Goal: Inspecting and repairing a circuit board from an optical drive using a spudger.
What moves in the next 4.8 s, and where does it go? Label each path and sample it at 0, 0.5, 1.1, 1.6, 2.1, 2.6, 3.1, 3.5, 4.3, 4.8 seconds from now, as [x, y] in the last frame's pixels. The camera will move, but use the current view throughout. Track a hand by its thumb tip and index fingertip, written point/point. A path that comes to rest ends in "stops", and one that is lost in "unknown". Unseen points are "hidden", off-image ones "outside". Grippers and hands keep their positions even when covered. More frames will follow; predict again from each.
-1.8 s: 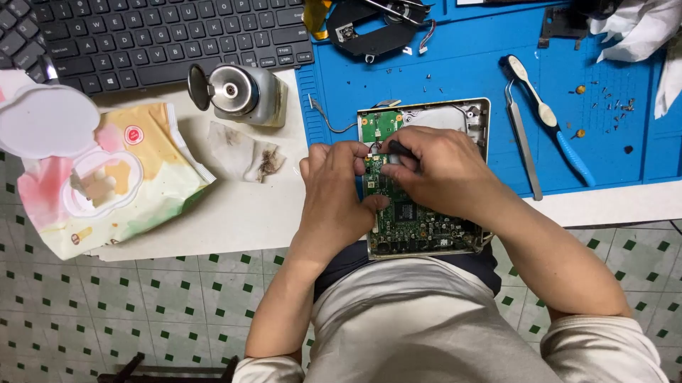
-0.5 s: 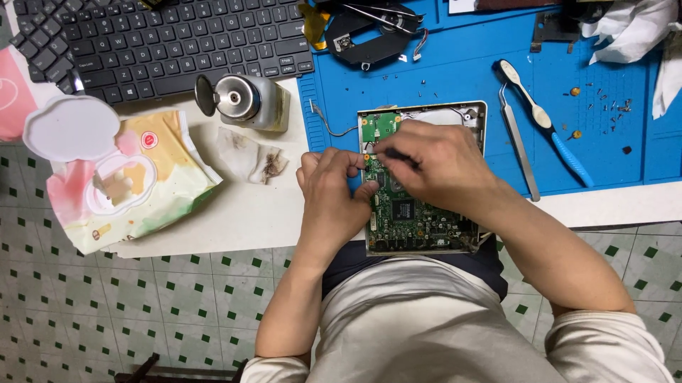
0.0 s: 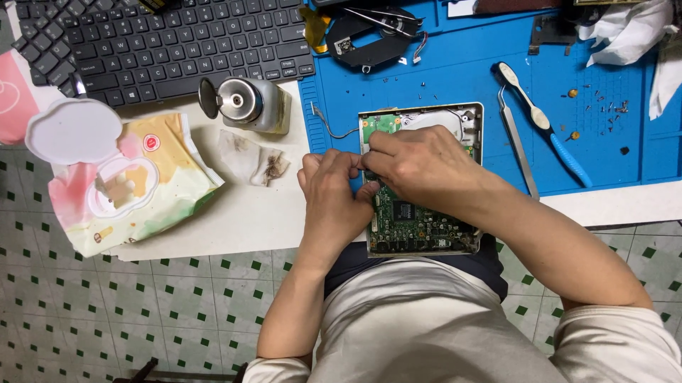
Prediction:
open optical drive with green circuit board: [421, 181] [419, 183] [423, 216] [421, 207] [420, 203] [421, 200] [421, 201] [420, 203] [422, 202] [412, 195]
black pen-shaped screwdriver tool: [370, 173] [412, 136] [461, 92] [470, 85] [452, 100] [465, 95] [499, 136] [508, 129] [525, 125] [580, 142]
left hand: [376, 190]/[363, 175] [375, 194]/[361, 178] [372, 214]/[366, 200] [365, 210]/[362, 195] [376, 206]/[364, 195] [372, 207]/[355, 179] [372, 204]/[358, 182] [372, 209]/[360, 186] [386, 199]/[368, 179] [378, 198]/[359, 181]
right hand: [380, 159]/[374, 163] [393, 157]/[387, 154] [470, 97]/[460, 86] [482, 89]/[454, 71] [456, 102]/[447, 98] [473, 97]/[458, 86] [468, 147]/[469, 149] [470, 147]/[472, 147] [483, 128]/[487, 130] [529, 131]/[528, 131]

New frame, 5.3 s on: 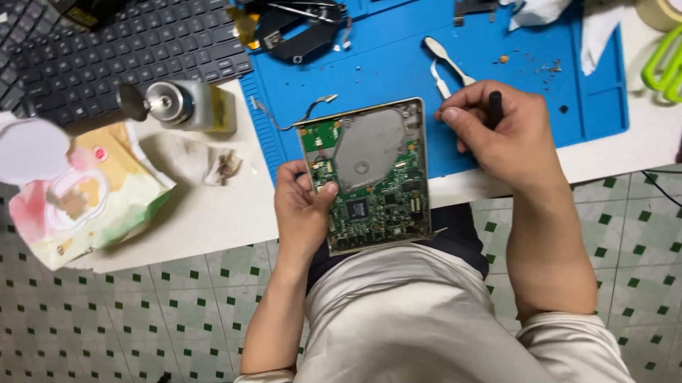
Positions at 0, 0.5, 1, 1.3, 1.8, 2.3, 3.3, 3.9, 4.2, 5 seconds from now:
open optical drive with green circuit board: [369, 177] [366, 178] [351, 180] [347, 179] [332, 190] [342, 195] [347, 187] [366, 176] stops
black pen-shaped screwdriver tool: [493, 112] hidden hidden hidden [344, 185] [351, 175] [346, 213] [357, 169] [322, 168] [317, 157]
left hand: [333, 183]/[312, 171] [331, 183]/[310, 171] [294, 184]/[302, 163] [301, 185]/[303, 159] [299, 200]/[298, 171] [308, 210]/[300, 176] [302, 199]/[307, 167] [320, 182]/[312, 161] stops
right hand: [448, 111]/[446, 109] [335, 161]/[312, 161] [350, 186]/[323, 191] [353, 199]/[327, 197] [322, 193]/[323, 199] [328, 194]/[337, 199] [348, 208]/[335, 217] [343, 161]/[341, 170] [315, 160]/[312, 167] [309, 161]/[307, 160]

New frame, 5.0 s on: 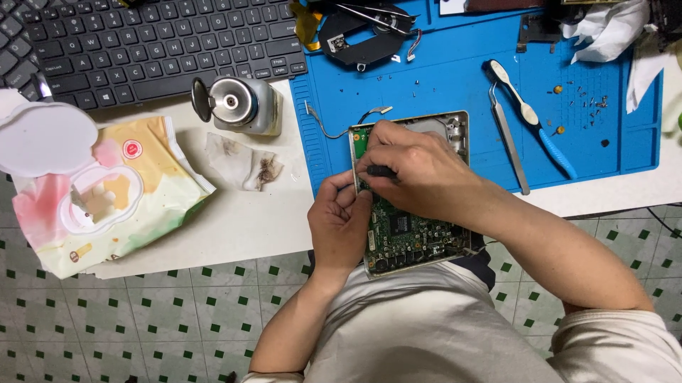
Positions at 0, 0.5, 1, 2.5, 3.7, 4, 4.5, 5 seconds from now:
black pen-shaped screwdriver tool: [380, 171] [390, 164] [442, 136] [402, 165] [393, 174] [380, 168] [390, 163] [380, 170]
right hand: [370, 174]/[369, 174] [365, 171]/[363, 171] [457, 154]/[408, 141] [380, 172]/[417, 146] [369, 181]/[390, 166] [373, 177]/[389, 156] [373, 168]/[402, 150] [371, 174]/[387, 166]

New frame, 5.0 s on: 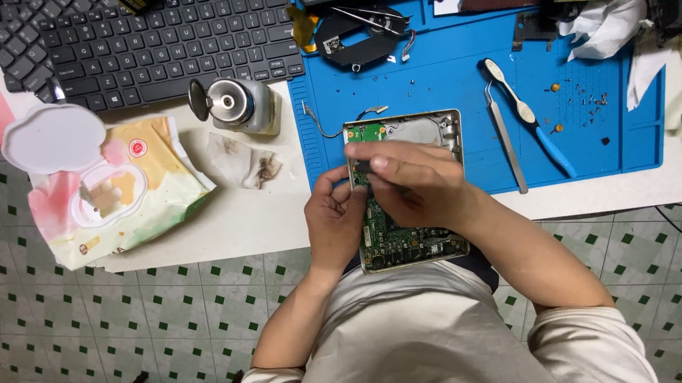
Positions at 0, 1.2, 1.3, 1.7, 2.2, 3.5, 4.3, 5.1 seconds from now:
black pen-shaped screwdriver tool: [365, 167] [364, 167] [364, 168] [363, 164] [366, 159] [393, 154] [387, 181] [381, 176]
right hand: [359, 171]/[370, 162] [354, 174]/[369, 157] [352, 171]/[369, 159] [352, 170]/[368, 153] [352, 165]/[373, 148] [371, 167]/[402, 128] [378, 179]/[357, 165] [370, 178]/[368, 159]

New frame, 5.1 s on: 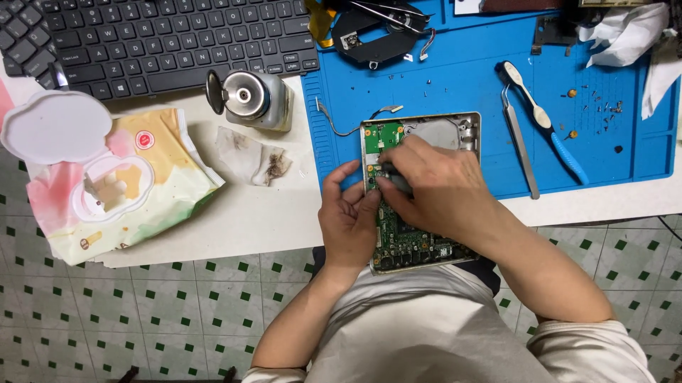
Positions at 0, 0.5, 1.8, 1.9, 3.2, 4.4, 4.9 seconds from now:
black pen-shaped screwdriver tool: [396, 178] [393, 167] [399, 163] [397, 165] [360, 193] [501, 50] [543, 16]
left hand: [373, 195]/[356, 167] [372, 198]/[360, 170] [376, 197]/[367, 170] [375, 198]/[367, 173] [372, 200]/[365, 174] [370, 206]/[362, 184] [370, 204]/[362, 183]
right hand: [384, 180]/[383, 160] [386, 184]/[388, 162] [392, 181]/[391, 170] [392, 183]/[390, 170] [372, 176]/[374, 181] [497, 57]/[474, 42] [544, 29]/outside

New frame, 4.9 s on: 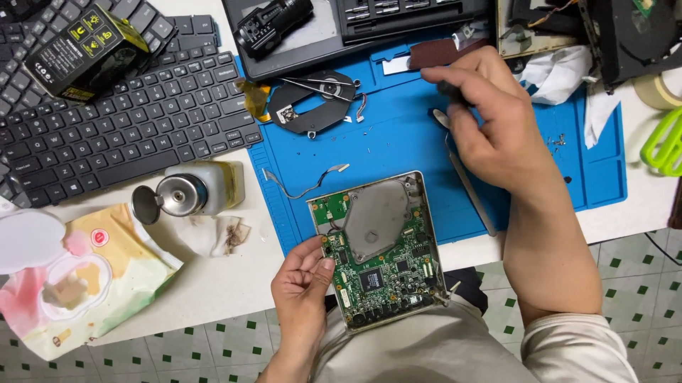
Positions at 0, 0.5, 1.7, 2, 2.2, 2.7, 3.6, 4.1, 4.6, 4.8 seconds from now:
open optical drive with green circuit board: [378, 250] [373, 261] [354, 273] [360, 260] [361, 257] [361, 253] [364, 252] [366, 253] [390, 246] [399, 248]
black pen-shaped screwdriver tool: [452, 91] [481, 86] [390, 210] [426, 303] [625, 188] [634, 115] [618, 112] [617, 113] [611, 125] [561, 150]
left hand: [331, 261]/[322, 240] [330, 279]/[319, 259] [316, 281]/[298, 257] [311, 269]/[305, 254] [320, 270]/[303, 246] [320, 263]/[304, 238] [323, 262]/[306, 239] [327, 261]/[311, 239] [344, 256]/[332, 234] [350, 255]/[339, 236]
right hand: [456, 102]/[427, 70] [451, 81]/[458, 67] [370, 209]/[379, 226] [384, 310]/[433, 353] [574, 183]/[617, 176] [612, 110]/outside [593, 113]/[679, 78] [595, 112]/[681, 78] [602, 120]/outside [543, 143]/[634, 115]

